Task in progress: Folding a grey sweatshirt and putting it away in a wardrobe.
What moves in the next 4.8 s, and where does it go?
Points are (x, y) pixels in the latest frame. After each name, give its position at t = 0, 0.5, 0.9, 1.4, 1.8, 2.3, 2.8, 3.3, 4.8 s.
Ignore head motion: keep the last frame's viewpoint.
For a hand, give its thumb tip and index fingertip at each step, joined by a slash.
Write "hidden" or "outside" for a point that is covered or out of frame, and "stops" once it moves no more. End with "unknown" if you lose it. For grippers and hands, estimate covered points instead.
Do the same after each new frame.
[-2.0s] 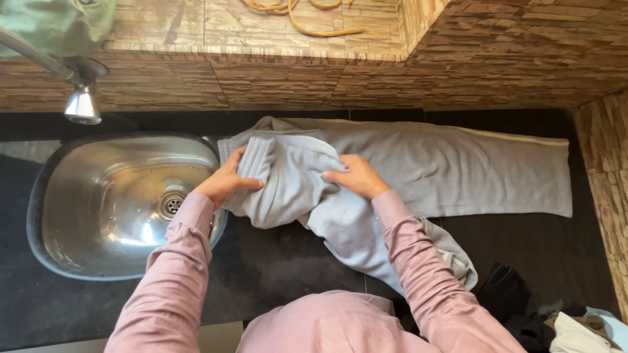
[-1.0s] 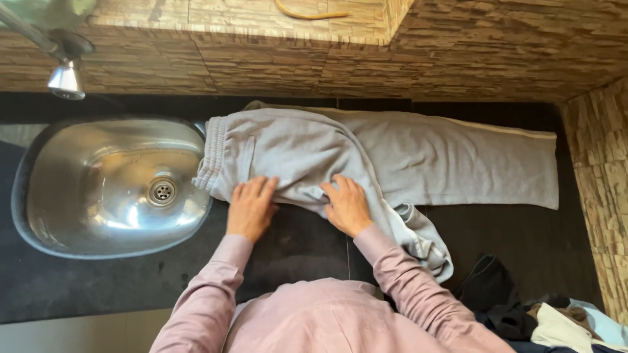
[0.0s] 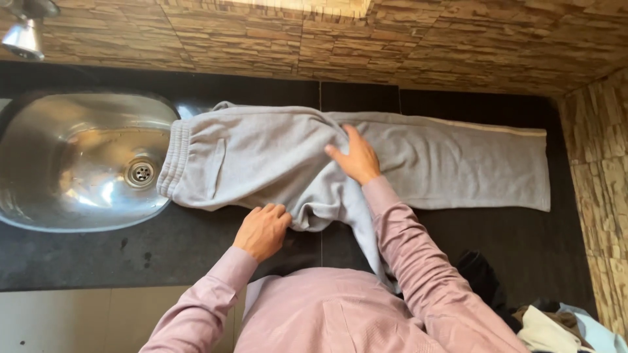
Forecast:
grey sweatpants: (339, 169) (352, 169) (346, 164) (344, 170) (337, 169) (336, 163) (336, 160) (340, 165) (344, 168)
left hand: (280, 227)/(284, 223) (305, 237)/(308, 227) (315, 231)/(312, 223) (245, 154)/(248, 142) (248, 154)/(235, 126) (264, 150)/(265, 122) (246, 194)/(265, 177) (282, 212)/(287, 206) (259, 205)/(262, 198)
right hand: (330, 147)/(347, 128) (362, 128)/(362, 134) (333, 128)/(336, 109) (284, 215)/(282, 187) (302, 236)/(286, 210) (278, 207)/(280, 174) (321, 234)/(319, 218) (305, 230)/(308, 232) (332, 233)/(337, 242)

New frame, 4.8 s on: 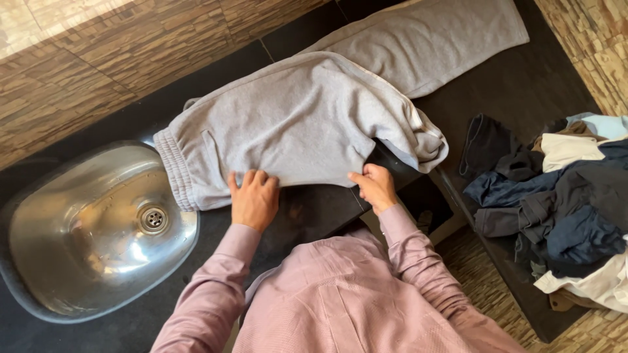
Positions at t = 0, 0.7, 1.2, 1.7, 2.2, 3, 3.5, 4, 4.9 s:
grey sweatpants: (329, 113) (328, 96) (336, 88) (343, 83) (352, 78) (352, 78) (352, 85) (348, 78) (379, 58)
left hand: (277, 189)/(275, 181) (265, 153)/(247, 122) (319, 109)/(327, 83) (331, 36)/(333, 18) (376, 46)/(365, 39) (350, 45)/(349, 52) (343, 67)/(344, 59) (351, 35)/(343, 31) outside
right hand: (350, 175)/(358, 180) (297, 154)/(303, 127) (368, 64)/(375, 43) (378, 76)/(381, 67) (410, 68)/(391, 62) (421, 54)/(417, 45) (387, 68)/(406, 48) (415, 53)/(413, 50) (461, 34)/(460, 37)

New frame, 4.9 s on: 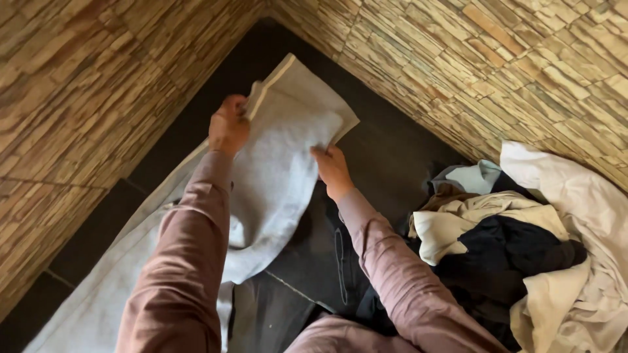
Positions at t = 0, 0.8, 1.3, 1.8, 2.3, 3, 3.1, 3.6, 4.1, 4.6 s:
grey sweatpants: (231, 221) (232, 196) (180, 211) (182, 208) (179, 209) (176, 207) (177, 206) (179, 229) (191, 235) (209, 249)
left hand: (240, 116)/(244, 100) (251, 76)/(254, 59) (268, 143)/(257, 114) (270, 139)/(260, 112) (279, 145)/(262, 114) (287, 162)/(275, 130) (285, 163)/(274, 131) (264, 194)/(240, 164) (220, 212)/(198, 185) (161, 216)/(158, 214)
right hand: (313, 150)/(313, 152) (326, 123)/(325, 138) (327, 123)/(330, 122) (340, 105)/(343, 120) (331, 116)/(343, 112) (323, 123)/(338, 115) (321, 127)/(340, 115) (276, 168)/(283, 133) (245, 192)/(247, 150) (229, 187)/(227, 150)

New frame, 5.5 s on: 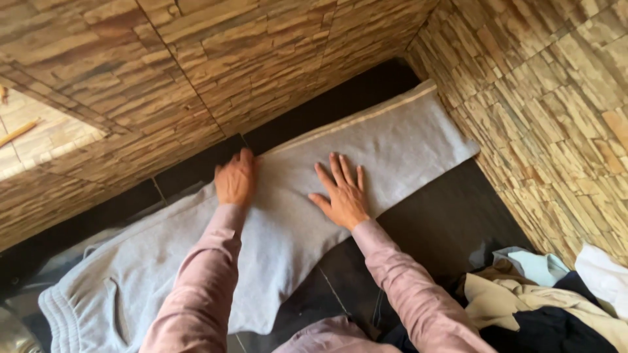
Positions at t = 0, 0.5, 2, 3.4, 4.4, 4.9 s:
grey sweatpants: (275, 211) (270, 216) (259, 240) (248, 225) (250, 242) (234, 265)
left hand: (260, 161)/(249, 160) (281, 223)/(262, 196) (159, 247)/(137, 232) (300, 285)/(282, 245) (92, 347)/outside outside
right hand: (311, 197)/(318, 164) (309, 213)/(313, 180) (215, 290)/(215, 259) (289, 236)/(292, 202) (152, 328)/(163, 260) (175, 307)/(197, 252)

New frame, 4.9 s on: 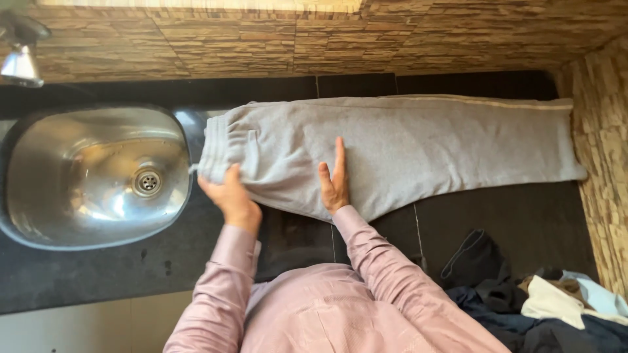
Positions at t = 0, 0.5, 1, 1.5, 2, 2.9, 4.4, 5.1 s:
grey sweatpants: (378, 155) (421, 148) (439, 148) (399, 154) (411, 149) (417, 155) (428, 157) (427, 155)
left hand: (236, 168)/(210, 159) (374, 191)/(368, 165) (356, 189)/(335, 172) (292, 182)/(281, 180) (300, 155)/(289, 162) (302, 152)/(298, 155) (370, 150)/(366, 120) (315, 184)/(297, 167)
right hand: (323, 164)/(340, 138) (433, 166)/(416, 153) (418, 171)/(428, 167) (384, 168)/(390, 154) (407, 159)/(410, 155) (414, 162)/(421, 159) (387, 156)/(403, 124) (326, 169)/(322, 145)

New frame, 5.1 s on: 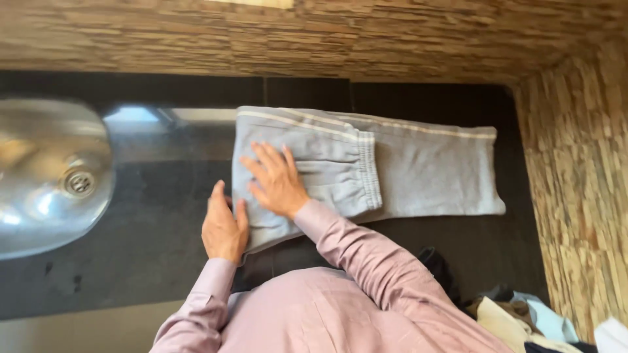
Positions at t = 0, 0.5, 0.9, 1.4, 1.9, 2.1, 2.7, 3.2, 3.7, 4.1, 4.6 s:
grey sweatpants: (358, 172) (353, 177) (350, 181) (342, 183) (335, 184) (330, 184) (341, 176) (337, 161) (329, 175) (326, 181) (317, 182)
left hand: (239, 198)/(219, 179) (238, 230)/(225, 225) (233, 240)/(230, 241) (229, 253)/(225, 234) (224, 250)/(220, 252) (215, 257)/(216, 253) (259, 212)/(250, 180) (257, 206)/(247, 174) (262, 180)/(257, 153) (268, 179)/(269, 142) (316, 175)/(309, 142)
right hand: (253, 181)/(248, 156) (224, 204)/(232, 189) (230, 189)/(243, 188) (238, 178)/(248, 178) (236, 179)/(234, 179) (233, 177)/(229, 177) (241, 164)/(222, 146) (239, 118)/(237, 85) (272, 153)/(290, 121) (305, 165)/(314, 136) (329, 156)/(337, 130)

